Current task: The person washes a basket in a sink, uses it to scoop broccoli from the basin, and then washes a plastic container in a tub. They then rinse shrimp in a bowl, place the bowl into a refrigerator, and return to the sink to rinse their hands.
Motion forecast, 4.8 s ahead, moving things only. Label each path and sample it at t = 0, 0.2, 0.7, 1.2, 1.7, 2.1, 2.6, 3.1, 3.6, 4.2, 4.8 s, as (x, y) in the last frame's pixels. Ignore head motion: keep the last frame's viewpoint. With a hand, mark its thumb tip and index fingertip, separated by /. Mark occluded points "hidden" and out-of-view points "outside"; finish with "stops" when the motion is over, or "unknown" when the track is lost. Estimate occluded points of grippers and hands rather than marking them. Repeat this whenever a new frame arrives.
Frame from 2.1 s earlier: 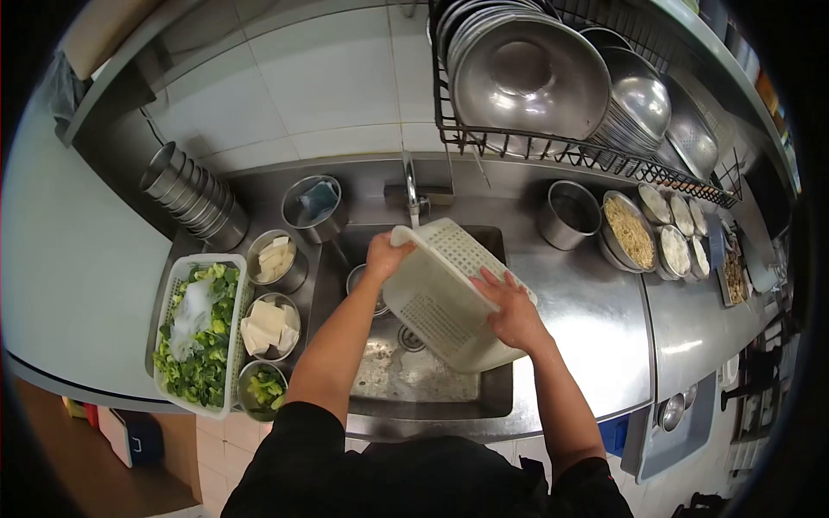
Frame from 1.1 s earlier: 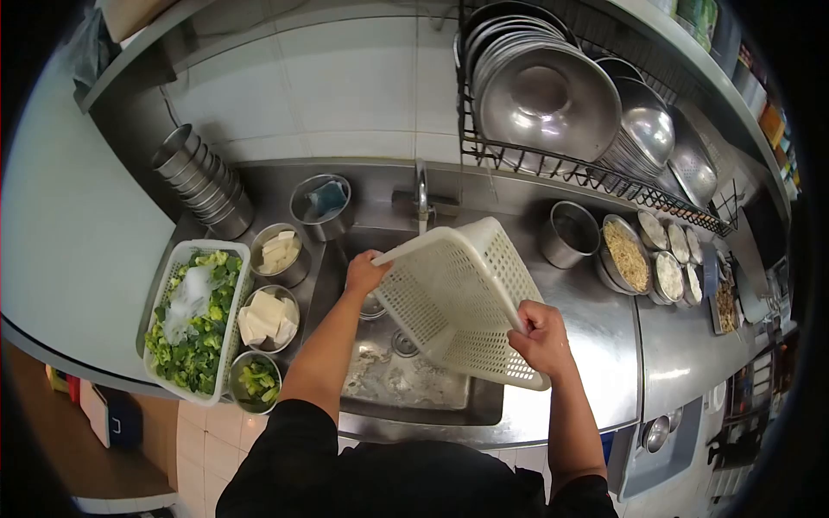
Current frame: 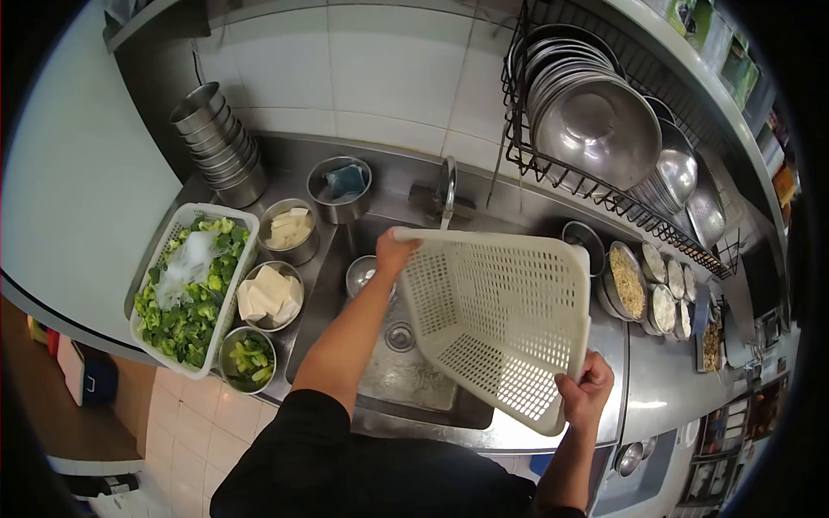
white perforated plastic basket: (499, 321) (517, 331) (475, 317) (413, 298) (403, 296) (452, 314) (449, 304) (401, 313) (384, 299) (438, 281) (467, 310)
left hand: (419, 235)/(413, 228) (456, 237)/(450, 229) (461, 252)/(456, 244) (364, 258)/(355, 261) (343, 280)/(335, 277) (454, 239)/(444, 233) (433, 238)/(427, 234) (334, 309)/(331, 307) (324, 321)/(319, 316) (380, 236)/(377, 232) (463, 240)/(459, 229)
right hand: (558, 374)/(572, 377) (568, 396)/(579, 396) (528, 341)/(539, 334) (429, 249)/(438, 238) (439, 249)/(447, 234) (493, 329)/(497, 321) (498, 312)/(502, 304) (438, 243)/(447, 228) (426, 234)/(426, 226) (505, 272)/(508, 251) (523, 355)/(527, 333)

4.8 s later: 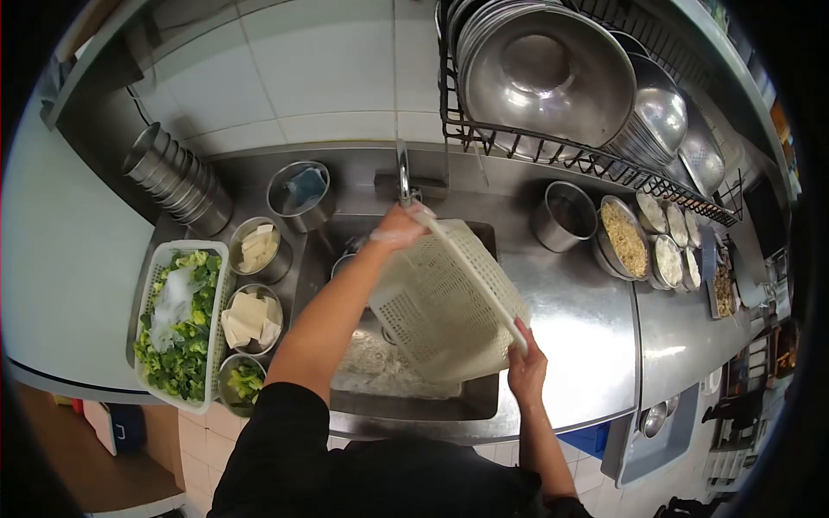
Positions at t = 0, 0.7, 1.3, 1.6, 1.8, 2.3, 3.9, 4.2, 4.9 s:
white perforated plastic basket: (447, 302) (366, 306) (342, 322) (358, 335) (359, 352) (382, 355) hidden (117, 481) hidden
left hand: (432, 227)/(427, 215) (323, 308)/(315, 286) (287, 356)/(279, 342) (319, 362)/(317, 341) (344, 357)/(350, 341) (401, 387)/(409, 380) unknown
right hand: (515, 342)/(516, 318) (361, 243)/(366, 231) (420, 224)/(415, 227) (426, 181)/(417, 179) (447, 265)/(427, 238) (468, 368)/(469, 358) unknown

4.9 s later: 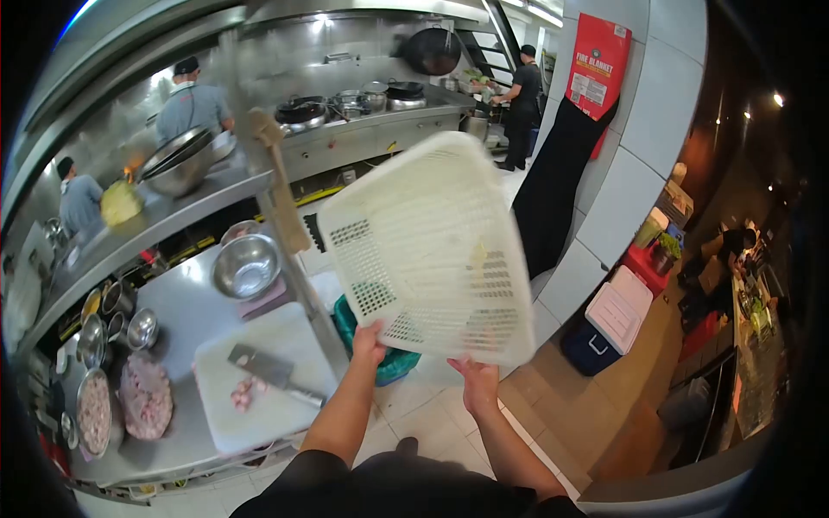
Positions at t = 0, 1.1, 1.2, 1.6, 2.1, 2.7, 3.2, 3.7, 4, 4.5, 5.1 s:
white perforated plastic basket: (430, 253) (404, 190) (426, 173) (534, 167) (560, 155) (587, 143) (595, 145) (602, 149) (607, 150) (618, 147) (626, 162)
left hand: (379, 318)/(373, 307) (359, 208)/(354, 203) (380, 177)/(376, 173) (448, 144)/(445, 139) unknown
right hand: (467, 351)/(489, 325) (450, 205)/(448, 205) (464, 200)/(462, 200) (516, 187)/(518, 188) unknown

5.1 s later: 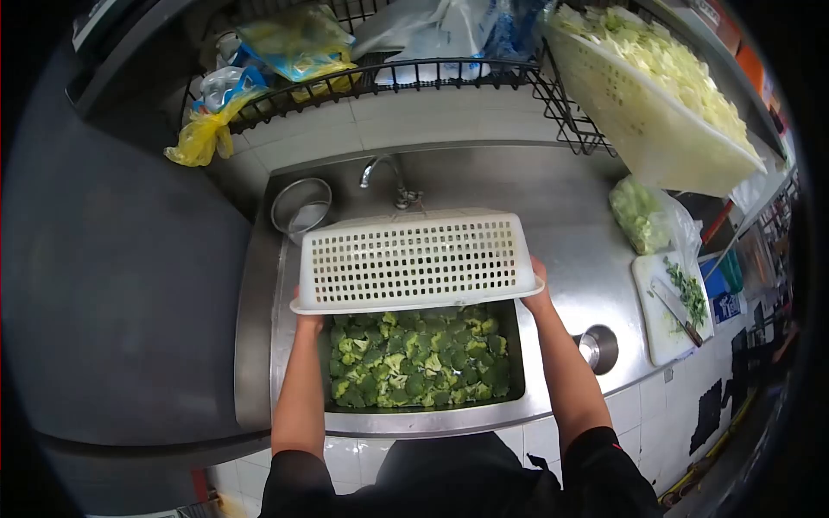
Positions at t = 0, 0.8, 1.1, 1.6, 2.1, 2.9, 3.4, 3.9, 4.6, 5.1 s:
white perforated plastic basket: (414, 263) (408, 299) (413, 316) (410, 324) (413, 334) (414, 346) (418, 344) (420, 323) (520, 251) (537, 227)
pile of broccoli florets: (417, 360) (417, 360) (417, 360) (417, 360) (414, 361) (411, 345) (417, 345) (422, 327) (525, 257) (537, 232)
left hand: (313, 278)/(317, 271) (324, 309)/(333, 303) (339, 332)/(338, 325) (345, 347)/(341, 340) (352, 351)/(346, 351) (342, 327)/(336, 336) (343, 321)/(340, 336) (328, 294)/(327, 298) (428, 223)/(423, 220) (488, 240)/(462, 209)
right hand: (507, 266)/(507, 250) (484, 284)/(478, 281) (484, 307)/(485, 312) (479, 321)/(487, 322) (477, 325)/(488, 328) (474, 322)/(487, 334) (497, 304)/(489, 318) (505, 295)/(507, 295) (620, 238)/(619, 233) (580, 237)/(604, 218)

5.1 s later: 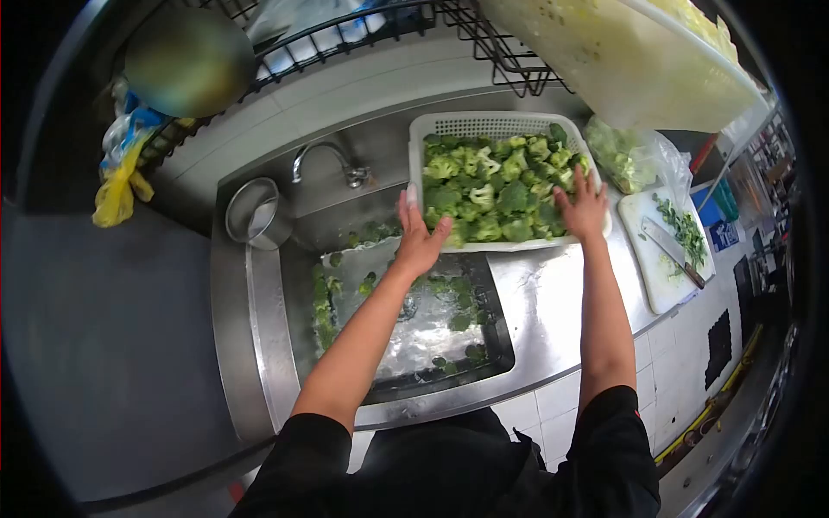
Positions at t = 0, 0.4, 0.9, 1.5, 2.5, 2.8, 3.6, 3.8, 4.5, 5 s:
handful of broccoli florets: hidden hidden (410, 374) (456, 170) hidden hidden hidden hidden hidden hidden
handful of broccoli florets: hidden hidden hidden hidden (386, 369) (387, 343) hidden hidden hidden hidden
handful of broccoli florets: hidden hidden hidden hidden hidden hidden hidden hidden (364, 378) (397, 131)
left hand: (446, 212)/(412, 183) (369, 370)/(358, 356) (389, 389)/(392, 377) (408, 168)/(400, 151) (385, 382)/(387, 370) (390, 352)/(394, 344) (356, 306)/(341, 292) (379, 349)/(367, 334) (374, 378)/(381, 372) (408, 138)/(399, 137)
right hand: (554, 188)/(579, 164) (438, 303)/(441, 280) (425, 382)/(431, 375) (486, 160)/(478, 154) (387, 381)/(386, 361) (387, 359)/(388, 330) (382, 257)/(385, 223) (382, 233)/(402, 211) (396, 355)/(392, 347) (465, 145)/(476, 114)

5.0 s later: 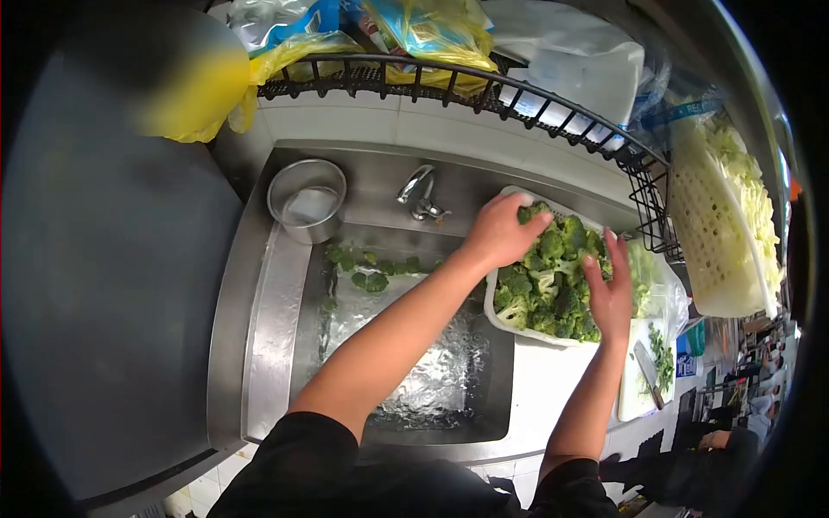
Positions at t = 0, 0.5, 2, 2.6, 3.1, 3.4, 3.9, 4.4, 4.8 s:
handful of broccoli florets: (367, 269) (367, 269) (397, 390) (560, 254) hidden hidden hidden hidden hidden
single broccoli floret: hidden hidden hidden hidden (393, 347) (397, 363) (404, 393) hidden hidden
left hand: (546, 230)/(525, 217) (352, 315)/(343, 291) (391, 367)/(400, 373) (545, 226)/(534, 225) (391, 383)/(383, 353) (371, 422)/(370, 415) (357, 403)/(348, 390) (318, 418)/(315, 414) (309, 424)/(306, 420)
right hand: (585, 260)/(598, 236) (444, 313)/(465, 286) (388, 377)/(392, 360) (596, 247)/(601, 234) (401, 345)/(399, 320) (402, 380)/(407, 378) (385, 376)/(379, 376) (535, 252)/(546, 232) (418, 367)/(408, 354)

